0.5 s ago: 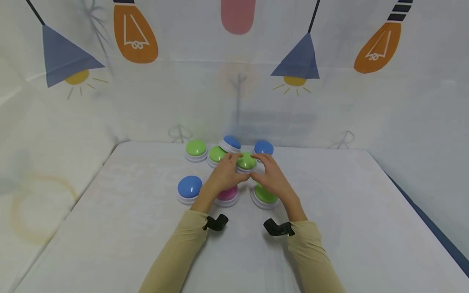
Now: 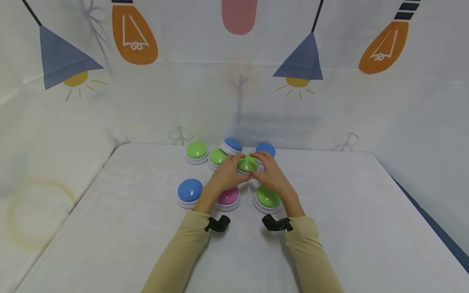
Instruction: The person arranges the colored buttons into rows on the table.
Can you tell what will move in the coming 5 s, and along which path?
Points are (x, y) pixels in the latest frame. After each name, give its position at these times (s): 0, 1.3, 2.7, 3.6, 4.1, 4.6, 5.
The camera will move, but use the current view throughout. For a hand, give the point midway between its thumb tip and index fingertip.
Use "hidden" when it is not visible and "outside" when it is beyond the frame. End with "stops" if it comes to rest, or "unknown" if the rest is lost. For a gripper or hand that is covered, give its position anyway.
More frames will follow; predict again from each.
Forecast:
green button with white base: (248, 165) (248, 165) (247, 166) (250, 164) (254, 162) (261, 162) (268, 163)
left hand: (247, 167) (245, 167) (244, 167) (248, 164) (252, 162) (258, 163) (264, 165)
right hand: (251, 164) (248, 166) (247, 166) (251, 164) (255, 161) (262, 161) (268, 162)

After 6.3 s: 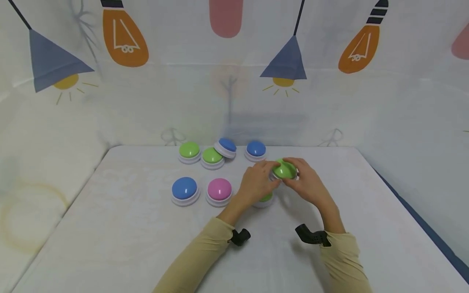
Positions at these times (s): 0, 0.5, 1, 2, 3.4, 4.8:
green button with white base: (284, 171) (297, 178) (303, 185) (301, 193) stops
left hand: (281, 174) (294, 181) (300, 189) (300, 196) (299, 195) (272, 173)
right hand: (286, 170) (299, 178) (303, 185) (301, 194) (299, 189) (290, 169)

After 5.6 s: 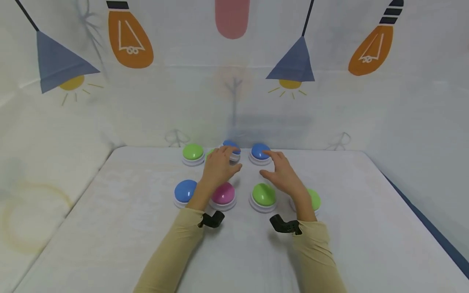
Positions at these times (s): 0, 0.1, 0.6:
right hand: (263, 162) (259, 161) (247, 157)

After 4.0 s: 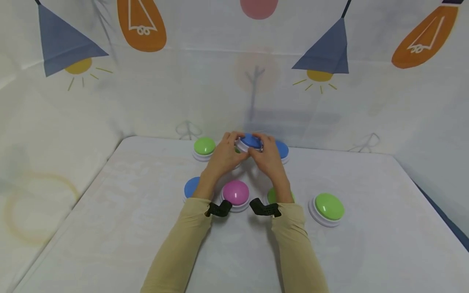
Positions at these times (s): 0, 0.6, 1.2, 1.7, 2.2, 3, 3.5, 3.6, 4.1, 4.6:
blue button with white base: (251, 142) (254, 143) (255, 143) (249, 146) (239, 156) (205, 182) (195, 201) (195, 204) (187, 216) (184, 224)
left hand: (247, 145) (250, 146) (250, 145) (245, 149) (236, 161) (202, 191) (190, 211) (189, 215) (181, 226) (181, 232)
right hand: (252, 142) (255, 142) (257, 141) (251, 146) (241, 160) (207, 188) (196, 208) (196, 212) (186, 226) (184, 235)

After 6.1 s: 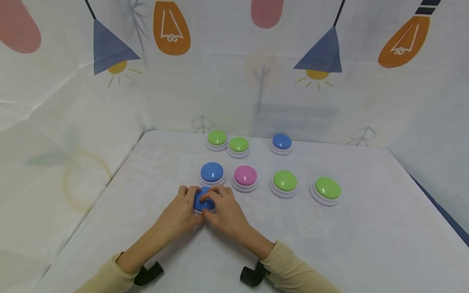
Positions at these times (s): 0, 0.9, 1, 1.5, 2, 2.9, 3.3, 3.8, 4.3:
left hand: (200, 206) (205, 201) (206, 201) (210, 192) (217, 180) (244, 165) (257, 159) (274, 150) (284, 143)
right hand: (201, 209) (203, 202) (204, 200) (211, 187) (224, 172) (254, 151) (276, 141) (293, 135) (299, 128)

